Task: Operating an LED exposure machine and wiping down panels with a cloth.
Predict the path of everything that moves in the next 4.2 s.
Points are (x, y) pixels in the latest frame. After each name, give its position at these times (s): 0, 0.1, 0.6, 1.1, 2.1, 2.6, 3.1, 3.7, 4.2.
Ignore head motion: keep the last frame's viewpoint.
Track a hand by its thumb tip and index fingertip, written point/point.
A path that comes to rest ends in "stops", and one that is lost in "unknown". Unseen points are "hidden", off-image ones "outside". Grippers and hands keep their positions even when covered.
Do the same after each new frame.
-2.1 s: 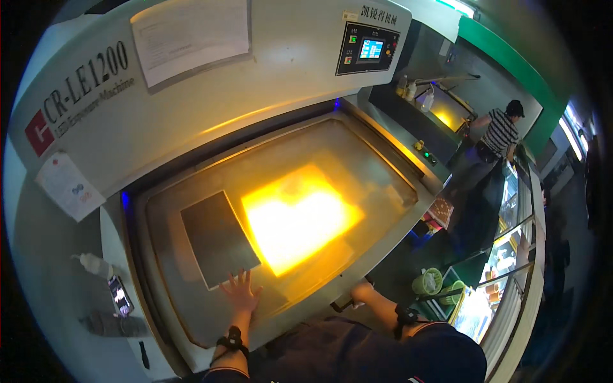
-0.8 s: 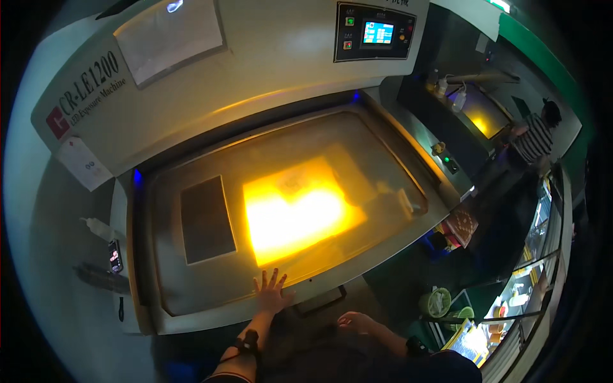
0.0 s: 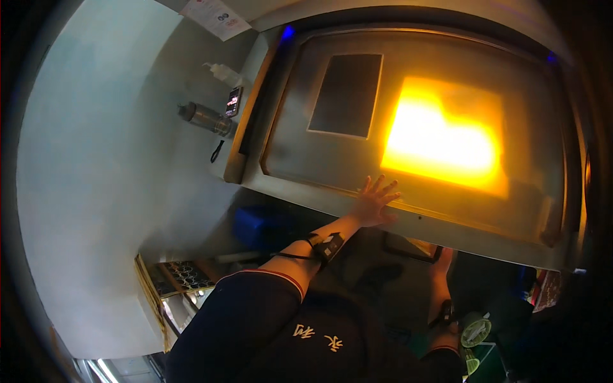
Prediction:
yellow cloth-wrapped squeegee: (421, 248) (420, 243) (483, 330) (382, 206) (361, 50) (334, 176) (345, 202) (355, 94) (368, 45)
left hand: (396, 219)/(399, 195) (395, 216)/(398, 192) (399, 208)/(400, 186) (338, 209)/(346, 182) (330, 56)/(342, 50) (297, 173)/(314, 159) (299, 201)/(318, 183) (322, 95)/(336, 88) (337, 51)/(347, 40)
right hand: (435, 252)/(439, 242) (439, 266)/(441, 254) (447, 352)/(455, 345) (427, 226)/(422, 209) (403, 54)/(386, 45) (374, 196)/(367, 170) (375, 219)/(372, 198) (402, 100)/(387, 90) (408, 50)/(392, 37)

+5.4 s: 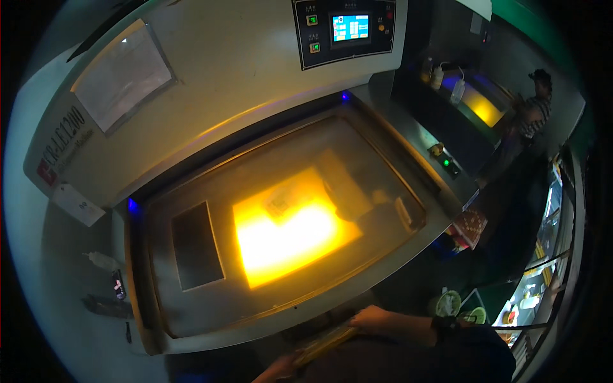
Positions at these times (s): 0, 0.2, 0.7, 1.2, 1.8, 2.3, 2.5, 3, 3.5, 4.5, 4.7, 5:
yellow cloth-wrapped squeegee: (326, 344) (338, 318) (295, 330) hidden hidden hidden hidden hidden hidden hidden hidden hidden
exposure machine drawer with translucent framed lid: (283, 225) (283, 225) (283, 225) (283, 225) (283, 225) (283, 225) (283, 225) (283, 225) (267, 222) (234, 171) (242, 182) (251, 202)
left hand: (304, 366)/(305, 352) (310, 352)/(304, 336) (304, 336)/(288, 326) (293, 343)/(267, 337) (298, 344)/(265, 338) (209, 337)/(203, 333) (165, 303)/(158, 299) (131, 278)/(128, 281) (187, 304)/(176, 292) (211, 347)/(203, 341) (197, 341)/(193, 335) (186, 329)/(191, 323)
right hand: (362, 330)/(351, 326) (381, 330)/(372, 321) (420, 298)/(415, 288) (438, 185)/(452, 165) (438, 182)/(457, 170) (298, 306)/(301, 282) (294, 312)/(294, 292) (298, 315)/(303, 295) (299, 315)/(297, 294) (255, 221)/(252, 197) (272, 241)/(267, 220) (287, 274)/(298, 264)

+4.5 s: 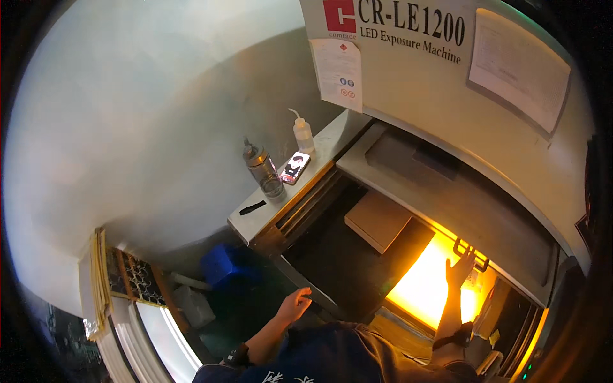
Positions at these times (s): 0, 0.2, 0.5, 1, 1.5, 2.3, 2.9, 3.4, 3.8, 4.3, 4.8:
dark rectangular panel: (436, 161) (436, 161) (436, 161) (436, 161) (436, 207) (425, 286) outside outside outside hidden hidden
dark rectangular panel: hidden hidden hidden hidden hidden hidden outside outside outside (412, 239) (399, 218)
exposure machine drawer with translucent framed lid: (455, 196) (452, 211) (445, 234) (415, 263) (401, 230) (450, 146) (450, 146) (450, 146) (450, 146) (450, 146) (438, 223)
left hand: (310, 301)/(309, 289) (305, 284)/(305, 273) (312, 270)/(318, 266) (297, 301)/(324, 289) (243, 280)/(323, 226) (350, 298)/(367, 278) (360, 333)/(380, 324) outside (340, 360)/(366, 355) (382, 286)/(394, 266) (380, 290)/(388, 269)
right hand: (450, 262)/(470, 248) (440, 287)/(459, 275) (422, 320)/(434, 323) (399, 376)/outside (385, 288)/(400, 276) (395, 324)/(398, 330) outside outside outside (409, 338)/(437, 336) (512, 359)/(525, 358)

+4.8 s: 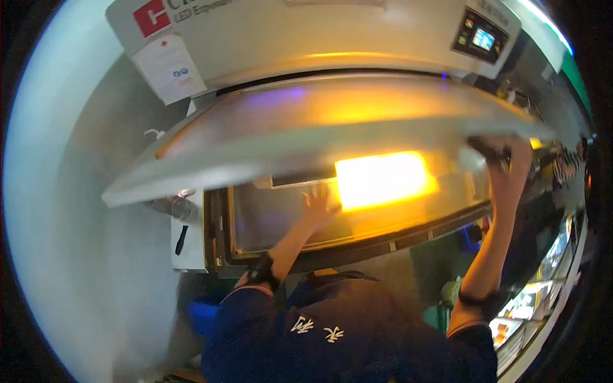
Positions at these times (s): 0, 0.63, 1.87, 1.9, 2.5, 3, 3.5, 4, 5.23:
yellow cloth-wrapped squeegee: hidden hidden hidden hidden hidden hidden (420, 281) (479, 268) (336, 100)
exposure machine drawer with translucent framed lid: (340, 120) (347, 157) (345, 161) (346, 162) (348, 174) stops
left hand: (338, 205)/(328, 186) (242, 165)/(242, 164) (351, 203)/(342, 182) (351, 203)/(342, 182) (352, 224)/(329, 188) (349, 224)/(327, 186) (352, 217)/(330, 182) (354, 210)/(332, 177) (282, 113)/(286, 106)
right hand: (494, 151)/(503, 142) (404, 272)/(415, 263) (403, 273)/(411, 267) (402, 273)/(410, 267) (408, 261)/(407, 256) (408, 254)/(409, 250) (423, 314)/(422, 307) (470, 308)/(470, 303) (367, 95)/(352, 91)

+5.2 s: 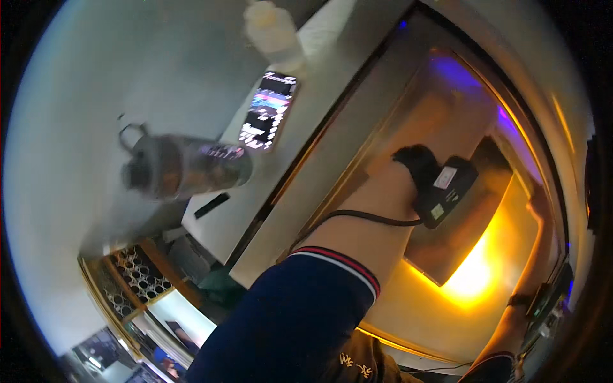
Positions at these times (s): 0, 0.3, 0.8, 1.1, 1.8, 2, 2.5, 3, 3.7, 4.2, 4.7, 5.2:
yellow cloth-wrapped squeegee: (512, 163) (500, 126) (392, 294) (382, 305) (486, 167) (500, 130) (466, 204) (385, 354) hidden hidden hidden hidden
left hand: (469, 132)/(478, 126) (460, 98)/(472, 94) (356, 265)/(385, 250) (331, 286)/(363, 271) (451, 131)/(471, 125) (468, 93)/(479, 88) (425, 184)/(453, 171) (341, 351)/(370, 337) (366, 321)/(379, 310) (359, 325)/(365, 311) (373, 346)/(374, 336) (381, 349)/(379, 338)
right hand: (533, 200)/(529, 177) (525, 170)/(524, 148) (426, 316)/(432, 296) (404, 329)/(414, 314) (506, 210)/(509, 183) (522, 175)/(521, 147) (481, 242)/(486, 224) (409, 363)/(410, 352) outside/(409, 379) (471, 366)/(481, 365) (498, 342)/(504, 347) (503, 343)/(508, 347)

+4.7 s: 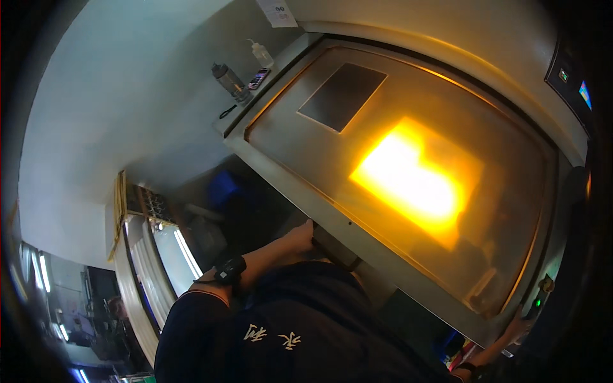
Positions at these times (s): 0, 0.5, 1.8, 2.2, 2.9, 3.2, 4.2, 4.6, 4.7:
exposure machine drawer with translucent framed lid: (402, 163) (402, 163) (402, 163) (395, 153) (426, 113) (435, 100) (389, 151) (369, 142) (369, 139)
left hand: (311, 241)/(310, 226) (318, 245)/(316, 230) (229, 125)/(224, 118) (229, 136)/(220, 136) (283, 216)/(285, 209) (272, 207)/(274, 203) (264, 171)/(278, 160) (200, 96)/(233, 78) (196, 92)/(230, 76)
right hand: (523, 305)/(537, 312) (530, 297)/(542, 306) (355, 231)/(374, 231) (367, 213)/(382, 211) (417, 123)/(425, 118) (388, 137)/(396, 122) (332, 218)/(342, 229) (328, 173)/(343, 169) (361, 172)/(375, 173)

